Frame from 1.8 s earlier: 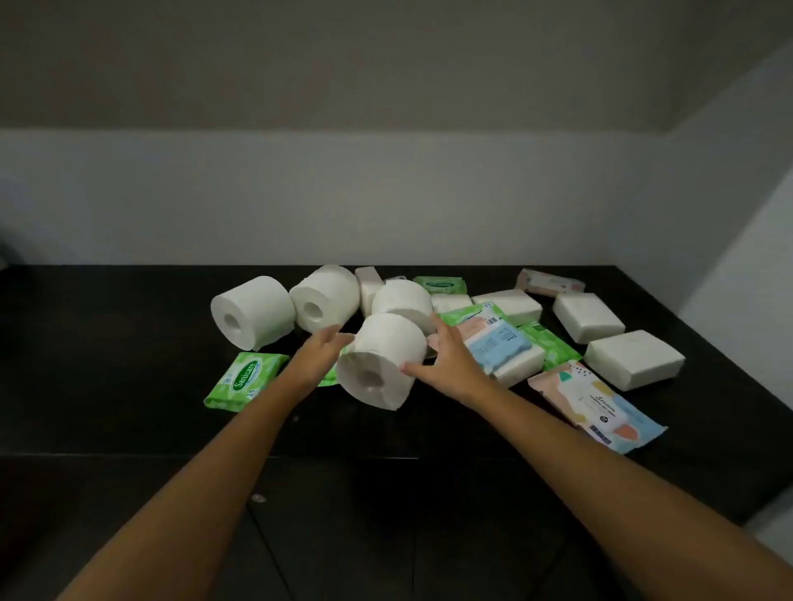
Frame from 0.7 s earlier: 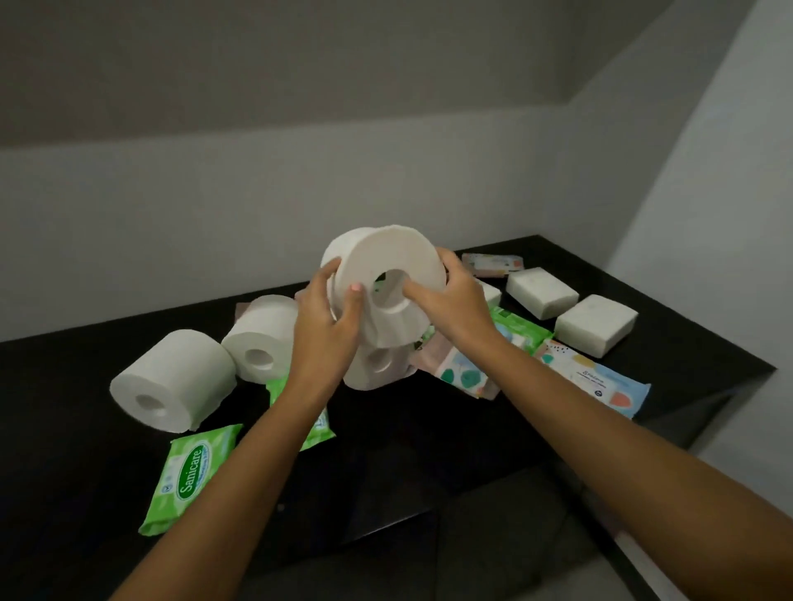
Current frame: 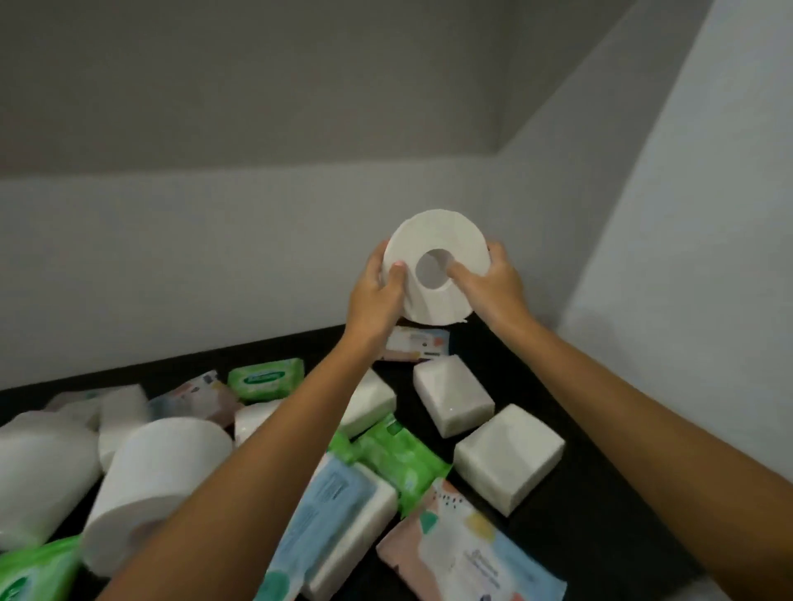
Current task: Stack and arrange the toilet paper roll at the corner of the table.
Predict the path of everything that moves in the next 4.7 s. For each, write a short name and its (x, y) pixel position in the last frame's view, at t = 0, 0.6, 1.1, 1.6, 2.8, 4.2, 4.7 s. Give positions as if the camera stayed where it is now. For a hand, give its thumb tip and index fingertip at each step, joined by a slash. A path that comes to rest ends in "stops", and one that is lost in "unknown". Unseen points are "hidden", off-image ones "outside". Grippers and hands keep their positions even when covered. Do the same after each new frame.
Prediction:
white toilet paper roll: (435, 266) (472, 301) (465, 324) (466, 316) (469, 308) stops
pink and blue wet wipes pack: (414, 343) (414, 343) (414, 343) (414, 343) (383, 351) (340, 356) (340, 356)
left hand: (397, 259)/(390, 233) (466, 275)/(457, 270) (458, 295)/(453, 297) (455, 288)/(448, 292) (383, 353)/(370, 344) (108, 462)/(99, 450) (127, 528)/(89, 476)
right hand: (447, 257)/(470, 241) (493, 275)/(503, 271) (478, 292)/(487, 291) (476, 290)/(487, 286) (404, 347)/(405, 345) (166, 412)/(180, 418) (116, 446)/(141, 452)

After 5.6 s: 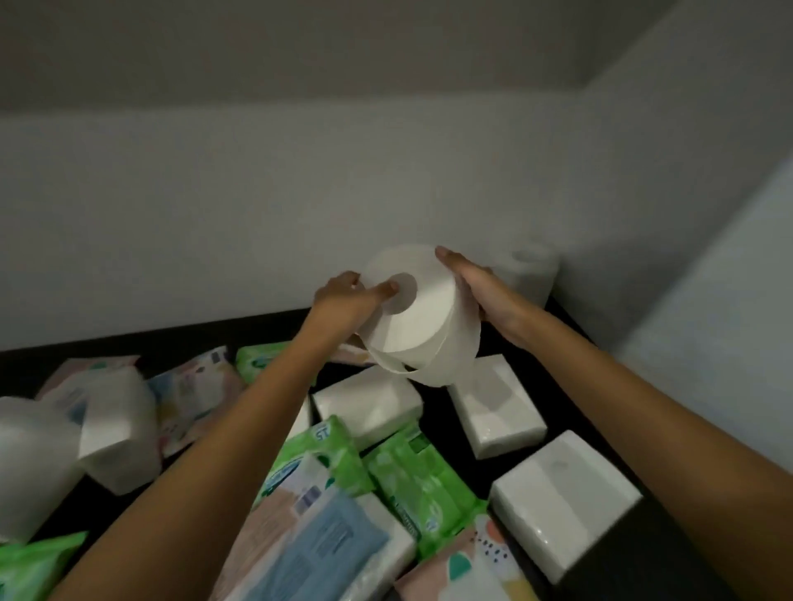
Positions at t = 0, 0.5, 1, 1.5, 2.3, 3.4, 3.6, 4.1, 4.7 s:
white toilet paper roll: (419, 310) (472, 287) (456, 296) (459, 293) (462, 289) (460, 296) stops
white toilet paper roll: (32, 465) (32, 465) (32, 465) (32, 465) (32, 465) (32, 465) (32, 465) (32, 465) (3, 471)
left hand: (397, 277)/(371, 280) (473, 269)/(436, 278) (453, 273)/(432, 295) (446, 273)/(429, 284) (447, 269)/(432, 281) (396, 289)/(393, 276) (329, 307)/(330, 293) outside/(12, 346) outside
right hand: (425, 243)/(421, 262) (494, 266)/(497, 276) (478, 283)/(474, 280) (479, 282)/(478, 274) (484, 284)/(474, 269) (463, 273)/(456, 271) (403, 292)/(395, 285) (123, 335)/(128, 324) outside/(21, 389)

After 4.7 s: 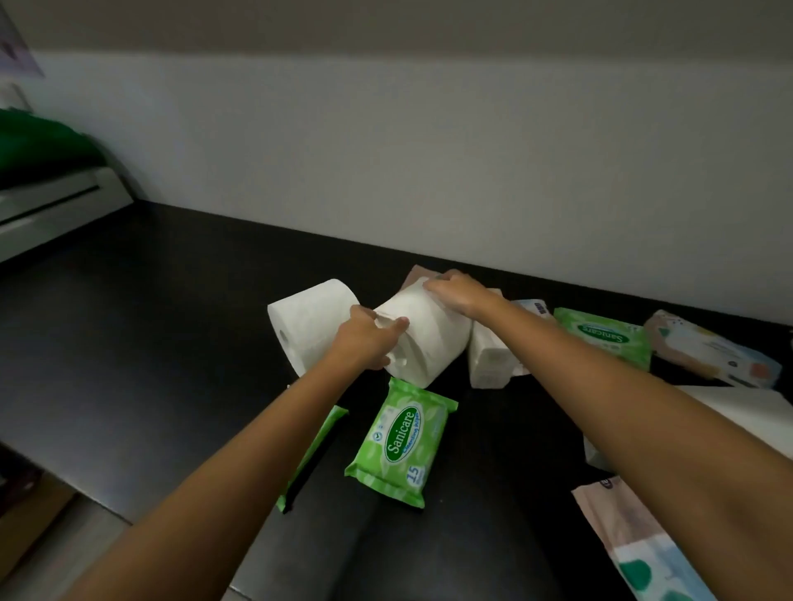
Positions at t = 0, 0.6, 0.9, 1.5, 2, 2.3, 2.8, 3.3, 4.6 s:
white toilet paper roll: (423, 331) (444, 259) (565, 231) outside outside outside outside outside outside
left hand: (407, 315)/(376, 314) (427, 258)/(391, 239) (532, 234)/(507, 207) outside outside outside outside outside (564, 252)/(565, 233)
right hand: (426, 277)/(439, 277) (456, 204)/(469, 195) (583, 179)/(596, 155) outside outside outside outside outside (625, 264)/(636, 239)

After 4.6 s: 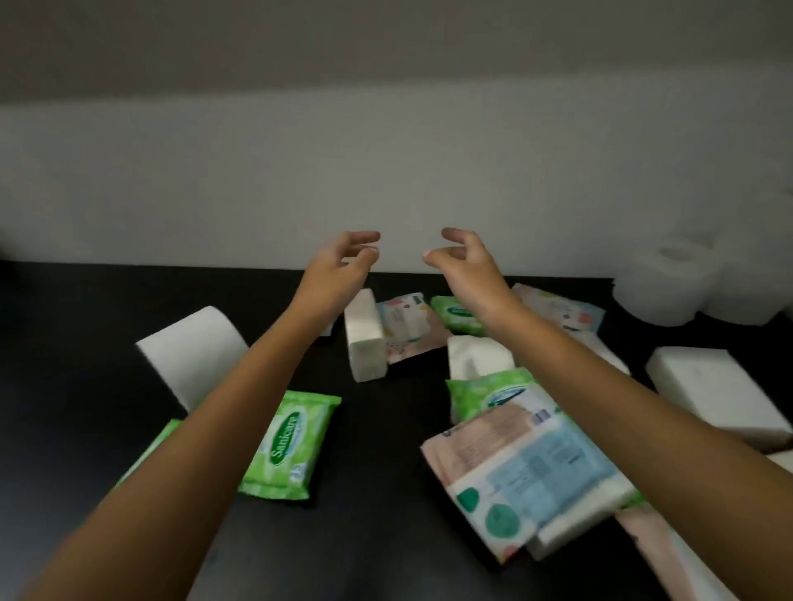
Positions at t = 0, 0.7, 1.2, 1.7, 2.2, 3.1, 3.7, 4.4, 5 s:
white toilet paper roll: (193, 354) (193, 354) (194, 358) (268, 253) (585, 199) (696, 226) (695, 232) (699, 227) (683, 228)
left hand: (376, 246)/(381, 231) (160, 332)/(125, 322) (181, 340)/(181, 354) (255, 220)/(243, 226) (574, 165)/(538, 185) (671, 213)/(659, 219) (667, 221)/(651, 223) (745, 229)/(647, 231) (705, 224)/(641, 217)
right hand: (425, 249)/(440, 227) (216, 314)/(248, 304) (206, 321)/(236, 333) (274, 209)/(304, 226) (598, 172)/(616, 166) (675, 219)/(688, 187) (680, 224)/(693, 190) outside outside

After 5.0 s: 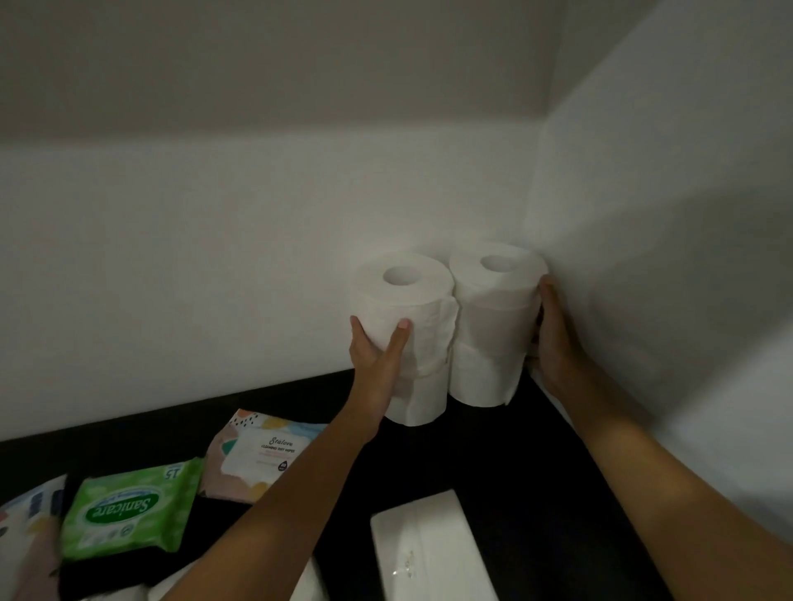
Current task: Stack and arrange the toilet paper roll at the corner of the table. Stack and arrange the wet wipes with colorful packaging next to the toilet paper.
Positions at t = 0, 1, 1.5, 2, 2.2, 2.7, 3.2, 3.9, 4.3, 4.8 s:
pink and blue wet wipes pack: (265, 456) (265, 456) (265, 456) (265, 456) (265, 456) (265, 456) (265, 456) (264, 437) (292, 438) (293, 431)
left hand: (405, 316)/(353, 304) (425, 384)/(388, 345) (421, 369)/(387, 343) (371, 402)/(348, 367) (310, 442)/(314, 403) (161, 548)/(186, 512) (109, 537)/(138, 503) (231, 468)/(249, 444) (276, 469)/(287, 439) (287, 466)/(280, 418)
right hand: (544, 271)/(517, 277) (374, 337)/(383, 273) (386, 331)/(386, 270) (381, 333)/(399, 278) (373, 401)/(384, 353) (306, 539)/(313, 498) (255, 490)/(268, 459) (258, 471)/(303, 403) (290, 461)/(329, 411) (300, 446)/(331, 402)

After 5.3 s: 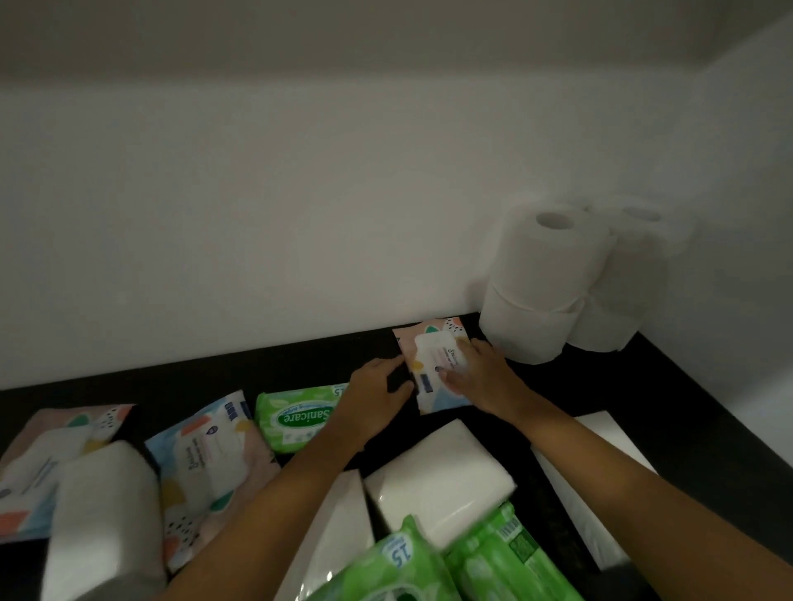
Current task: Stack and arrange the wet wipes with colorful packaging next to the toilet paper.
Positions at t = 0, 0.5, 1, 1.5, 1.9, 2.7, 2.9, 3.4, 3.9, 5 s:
pink and blue wet wipes pack: (437, 363) (445, 384) (445, 384) (445, 384) (445, 384) (445, 384) (445, 384) (445, 384) (445, 384) hidden
pink and blue wet wipes pack: (211, 468) (211, 468) (217, 473) (210, 453) (226, 406) (432, 359) (445, 347) (440, 356) (445, 355) (457, 405)
left hand: (412, 378)/(405, 348) (238, 395)/(239, 361) (211, 416)/(208, 385) (198, 414)/(200, 384) (155, 374)/(173, 380) (412, 342)/(416, 341) (417, 336)/(419, 339) (412, 349)/(420, 354) (418, 344)/(411, 346) (505, 448)/(511, 422)
right hand: (438, 370)/(454, 342) (291, 399)/(303, 369) (248, 458)/(259, 475) (224, 438)/(255, 418) (215, 343)/(223, 323) (450, 347)/(441, 351) (467, 339)/(457, 340) (461, 343)/(463, 351) (464, 344)/(465, 345) (580, 445)/(565, 422)

